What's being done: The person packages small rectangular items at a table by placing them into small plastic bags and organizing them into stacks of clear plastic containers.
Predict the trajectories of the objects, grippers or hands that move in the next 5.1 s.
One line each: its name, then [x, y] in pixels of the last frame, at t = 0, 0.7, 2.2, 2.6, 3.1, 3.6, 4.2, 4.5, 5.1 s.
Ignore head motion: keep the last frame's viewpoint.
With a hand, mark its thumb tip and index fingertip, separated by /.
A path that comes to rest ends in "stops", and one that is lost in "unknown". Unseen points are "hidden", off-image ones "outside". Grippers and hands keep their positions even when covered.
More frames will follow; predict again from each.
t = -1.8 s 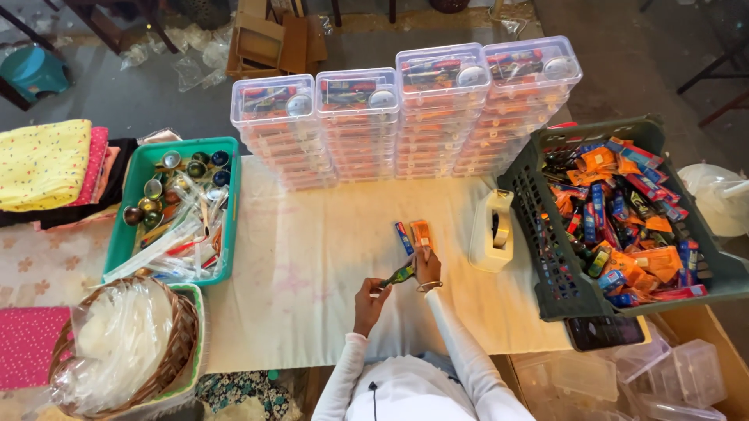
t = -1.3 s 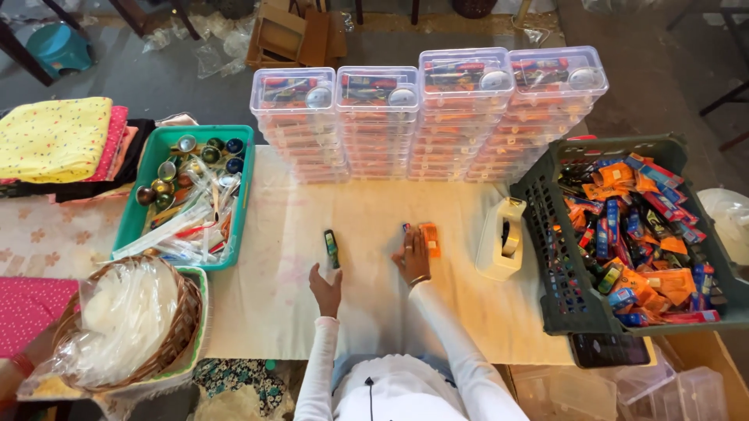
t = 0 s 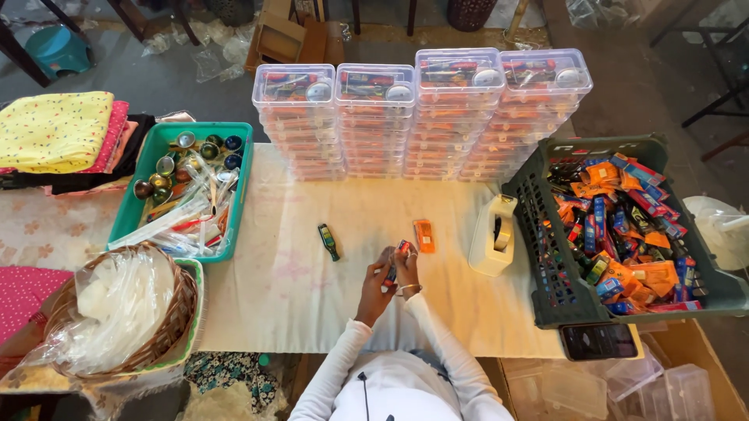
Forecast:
small blue and red box: [396, 267] [390, 273] [391, 277] [391, 277] [391, 280] [393, 284] [394, 282] [396, 271] [399, 276]
left hand: [395, 287]/[391, 261] [391, 284]/[387, 269] [384, 277]/[396, 286] [383, 283]/[387, 287] [382, 292]/[383, 289] [384, 294]/[384, 291] [390, 287]/[391, 287] [389, 282]/[392, 278] [384, 279]/[395, 295]
right hand: [396, 249]/[403, 240] [402, 248]/[395, 247] [404, 243]/[394, 250] [410, 242]/[405, 244] [410, 246]/[402, 249] [409, 249]/[406, 252] [398, 250]/[403, 252] [394, 253]/[399, 251] [417, 241]/[412, 239]

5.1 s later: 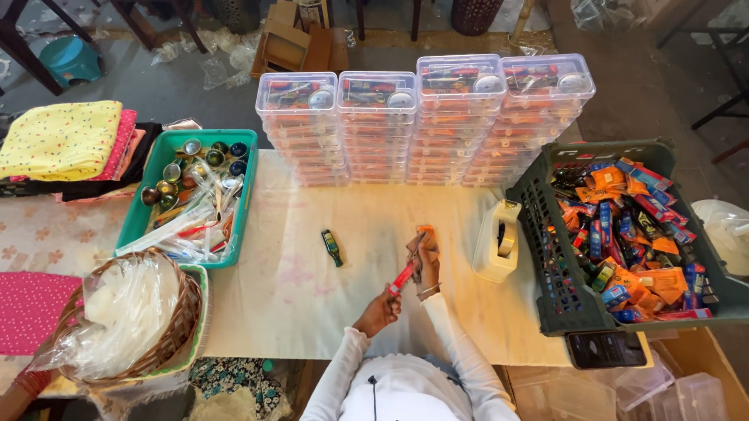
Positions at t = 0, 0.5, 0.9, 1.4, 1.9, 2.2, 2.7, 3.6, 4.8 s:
small blue and red box: [401, 278] [388, 258] [383, 272] [381, 274] [379, 273] [379, 275] [396, 284] [391, 274] [395, 260]
small grey-brown wiping cloth: [415, 249] hidden hidden hidden hidden [395, 278] [411, 263] [414, 261] [391, 257]
left hand: [387, 281]/[398, 297] [373, 259]/[367, 248] [387, 270]/[390, 256] [387, 276]/[384, 260] [384, 270]/[377, 270] [365, 265]/[365, 264] [387, 282]/[395, 290] [389, 277]/[396, 290] [395, 284]/[385, 265]
right hand: [419, 243]/[415, 241] [384, 269]/[395, 257] [384, 275]/[391, 261] [385, 278]/[390, 264] [385, 278]/[385, 265] [380, 288]/[384, 271] [405, 263]/[409, 249] [413, 257]/[401, 272] [401, 262]/[397, 248]

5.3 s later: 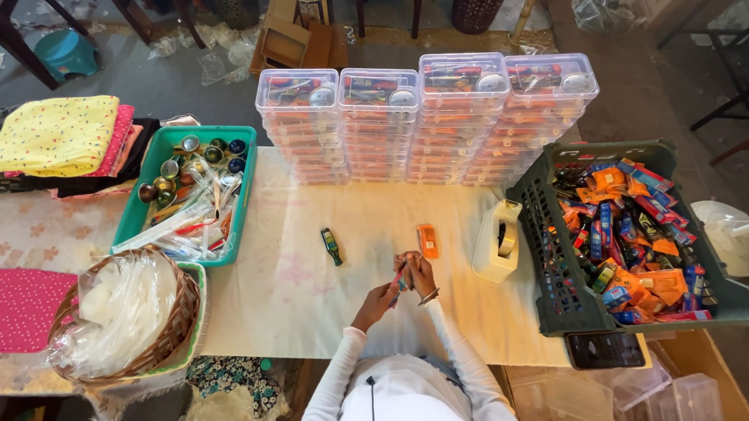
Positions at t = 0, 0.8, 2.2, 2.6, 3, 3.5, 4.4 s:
small blue and red box: [398, 282] [396, 279] [381, 261] [395, 279] [397, 284] [390, 269] [392, 267]
small grey-brown wiping cloth: [403, 265] [400, 264] [389, 271] [390, 275] [391, 278] [392, 282] [393, 284]
left hand: [395, 284]/[402, 292] [402, 287]/[394, 283] [374, 254]/[367, 248] [397, 267]/[395, 255] [391, 267]/[392, 257] [383, 262]/[379, 250] [380, 263]/[379, 250]
right hand: [411, 256]/[403, 260] [402, 259]/[400, 257] [386, 272]/[389, 255] [411, 258]/[391, 263] [405, 260]/[386, 270] [393, 274]/[392, 273] [393, 276]/[392, 278]

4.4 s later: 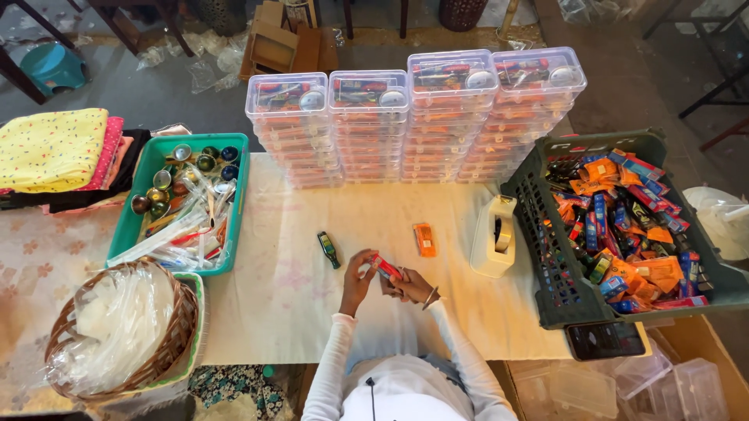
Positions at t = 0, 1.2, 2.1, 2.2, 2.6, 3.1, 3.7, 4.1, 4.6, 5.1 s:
small blue and red box: [387, 268] [386, 279] [397, 276] [402, 280] [398, 275] [406, 247] [412, 280] [394, 257] [402, 266] [389, 253]
small grey-brown wiping cloth: [390, 284] [394, 282] [415, 252] [409, 250] [410, 256] [413, 254] [417, 253] [386, 258] [415, 242] [391, 249]
left hand: [376, 264]/[374, 251] [382, 272]/[375, 259] [398, 287]/[396, 275] [404, 292]/[405, 287] [397, 290]/[394, 276] [393, 272]/[391, 260] [399, 285]/[409, 289] [388, 277]/[380, 269] [385, 279]/[391, 276] [391, 277]/[392, 266]
right hand: [389, 276]/[389, 279] [389, 276]/[391, 282] [416, 250]/[417, 246] [412, 255]/[416, 241] [412, 251]/[407, 251] [398, 258]/[389, 254] [431, 238]/[419, 240] [404, 260]/[390, 262] [406, 250]/[408, 241] [396, 263]/[390, 247]

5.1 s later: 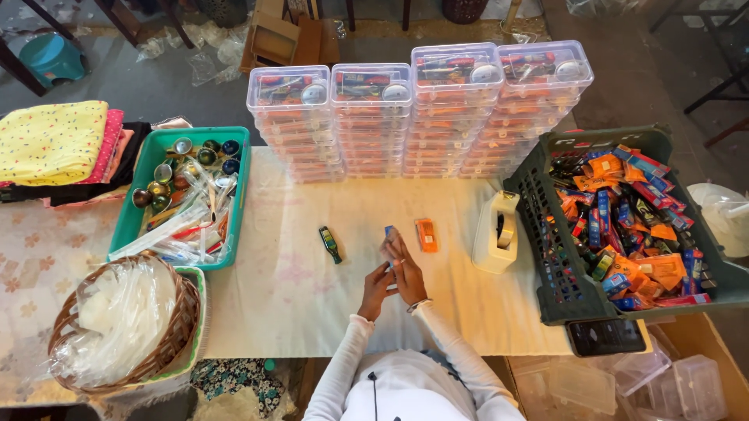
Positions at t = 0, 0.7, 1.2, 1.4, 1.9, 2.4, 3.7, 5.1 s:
small blue and red box: [391, 248] [389, 272] [376, 268] [367, 257] [383, 277] [384, 281] [341, 238] [341, 238]
small orange packet: [427, 235] [427, 235] [427, 235] [427, 235] [427, 235] [427, 235] [383, 267] [382, 270]
small grey-brown wiping cloth: [392, 243] [404, 256] [398, 272] [388, 268] [388, 249] hidden [386, 258] [376, 256]
left hand: [392, 271]/[393, 261] [384, 273]/[389, 271] [365, 261]/[371, 266] [372, 260]/[376, 259] [380, 267]/[384, 264] [388, 284]/[389, 275] [367, 257]/[385, 251] [370, 253]/[391, 258]
right hand: [397, 258]/[391, 242] [406, 256]/[402, 254] [394, 266]/[391, 258] [398, 264]/[384, 260] [390, 267]/[380, 256] [400, 265]/[401, 267] [393, 264]/[396, 255] [386, 256]/[378, 244]

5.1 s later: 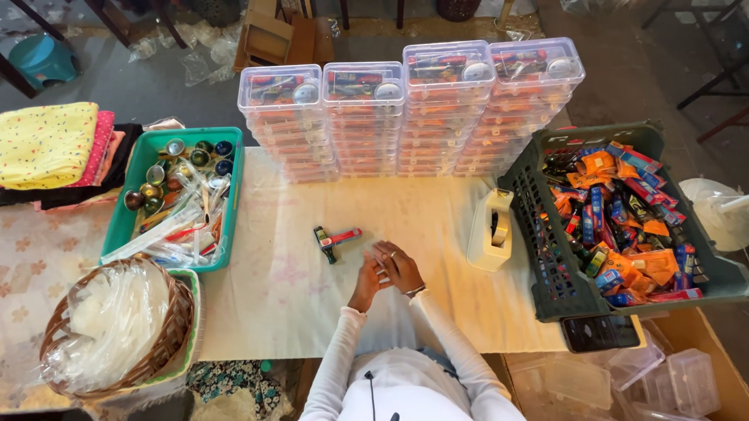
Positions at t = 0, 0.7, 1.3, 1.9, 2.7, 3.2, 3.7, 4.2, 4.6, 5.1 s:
small orange packet: [382, 269] [385, 263] [384, 257] [382, 250] [373, 247] [378, 248] [379, 247] [380, 248] [378, 256] [376, 265]
small grey-brown wiping cloth: [376, 255] hidden hidden hidden hidden hidden [369, 256] [374, 255] [378, 251] [404, 251]
left hand: [370, 252]/[390, 256] [385, 264]/[389, 253] [372, 257]/[376, 245] [351, 252]/[378, 244] [340, 252]/[369, 240] [352, 254]/[375, 244] [352, 253]/[378, 243] [346, 254]/[376, 249] [375, 258]/[382, 254] [373, 262]/[375, 249]
right hand: [385, 255]/[378, 244] [396, 247]/[388, 238] [379, 257]/[380, 236] [377, 262]/[371, 246] [370, 273]/[366, 253] [376, 270]/[370, 251] [369, 269]/[365, 251] [374, 266]/[369, 247] [375, 256]/[375, 239] [397, 246]/[391, 248]

